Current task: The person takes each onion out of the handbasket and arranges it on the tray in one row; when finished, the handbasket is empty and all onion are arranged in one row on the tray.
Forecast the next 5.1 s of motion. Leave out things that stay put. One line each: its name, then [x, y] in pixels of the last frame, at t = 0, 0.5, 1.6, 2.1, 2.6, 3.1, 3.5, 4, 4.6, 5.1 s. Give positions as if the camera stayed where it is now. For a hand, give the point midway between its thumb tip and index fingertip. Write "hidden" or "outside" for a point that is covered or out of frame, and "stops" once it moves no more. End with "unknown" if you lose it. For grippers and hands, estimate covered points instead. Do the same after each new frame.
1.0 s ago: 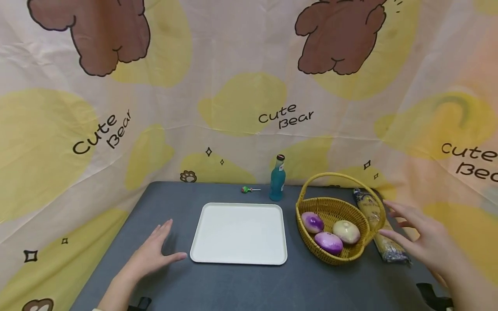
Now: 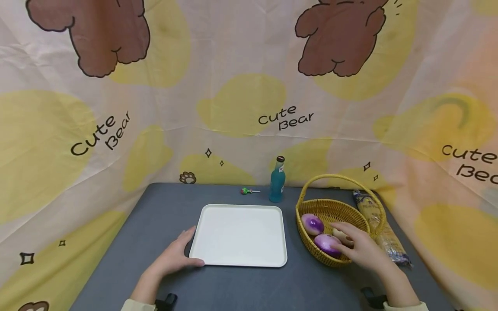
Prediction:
light purple onion: [328, 245] [328, 244] [334, 236] [321, 230] [302, 228] [289, 227] [278, 228] [269, 227] [258, 221] [248, 219]
right hand: [327, 235] [319, 237] [327, 233] [315, 229] [297, 228] [284, 228] [272, 227] [263, 226] [251, 221] [242, 219]

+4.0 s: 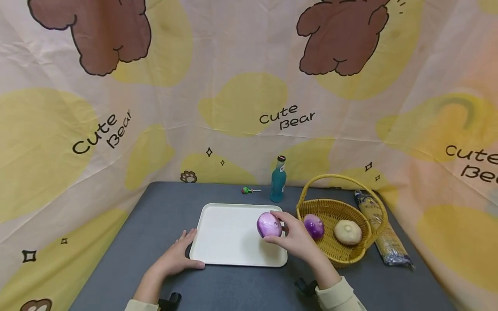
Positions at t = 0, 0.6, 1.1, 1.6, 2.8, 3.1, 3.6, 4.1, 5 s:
light purple onion: [269, 226] [258, 221] [249, 218] [241, 217] [221, 218] [220, 219] [218, 221] stops
right hand: [264, 226] [252, 221] [243, 218] [235, 216] [216, 216] [214, 217] [212, 219] [210, 218] [217, 216]

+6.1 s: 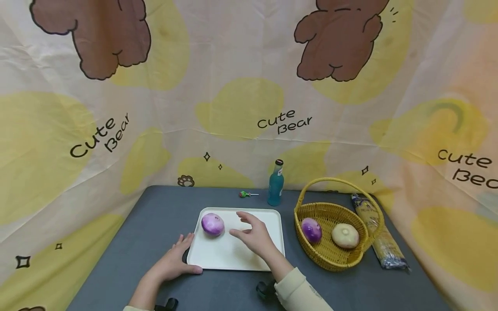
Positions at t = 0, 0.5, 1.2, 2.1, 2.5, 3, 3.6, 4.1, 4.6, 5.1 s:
right hand: [230, 221] [240, 217] [255, 212] [273, 211] [282, 211] [294, 213] [308, 213] [307, 221] [306, 224] [310, 218]

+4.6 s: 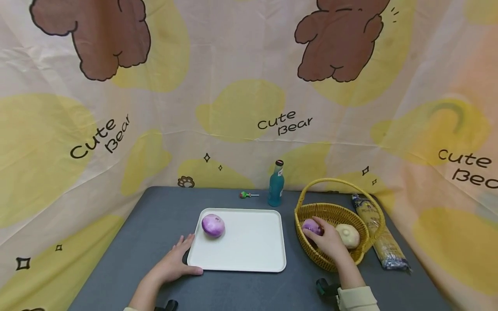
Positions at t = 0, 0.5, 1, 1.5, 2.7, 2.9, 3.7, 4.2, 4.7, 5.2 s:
dark purple onion: [312, 229] [314, 224] [313, 217] [301, 217] [270, 220] [265, 221] [251, 225] [243, 226] stops
right hand: [306, 224] [311, 218] [313, 212] [300, 211] [266, 216] [261, 217] [246, 219] [239, 221] stops

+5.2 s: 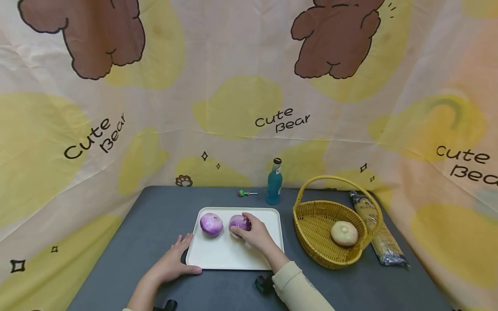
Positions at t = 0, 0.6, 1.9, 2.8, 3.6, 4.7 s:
right hand: [234, 220] [234, 221] [249, 214] [265, 208] [280, 207] [309, 208]

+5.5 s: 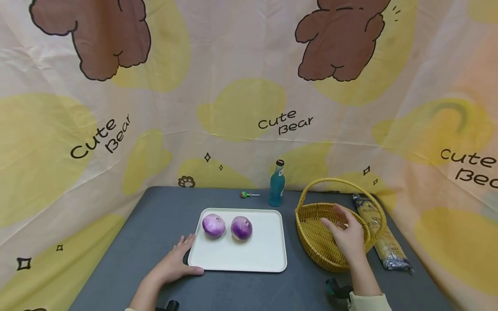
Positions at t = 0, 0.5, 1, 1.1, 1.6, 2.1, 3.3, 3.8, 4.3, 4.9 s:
white onion: [347, 234] [347, 234] [347, 234] [347, 234] [342, 233] [337, 233] [325, 215] [311, 218] [301, 219] [289, 222]
right hand: [326, 211] [330, 213] [333, 216] [334, 216] [337, 223] [331, 230] [322, 211] [305, 215] [295, 215] [282, 219]

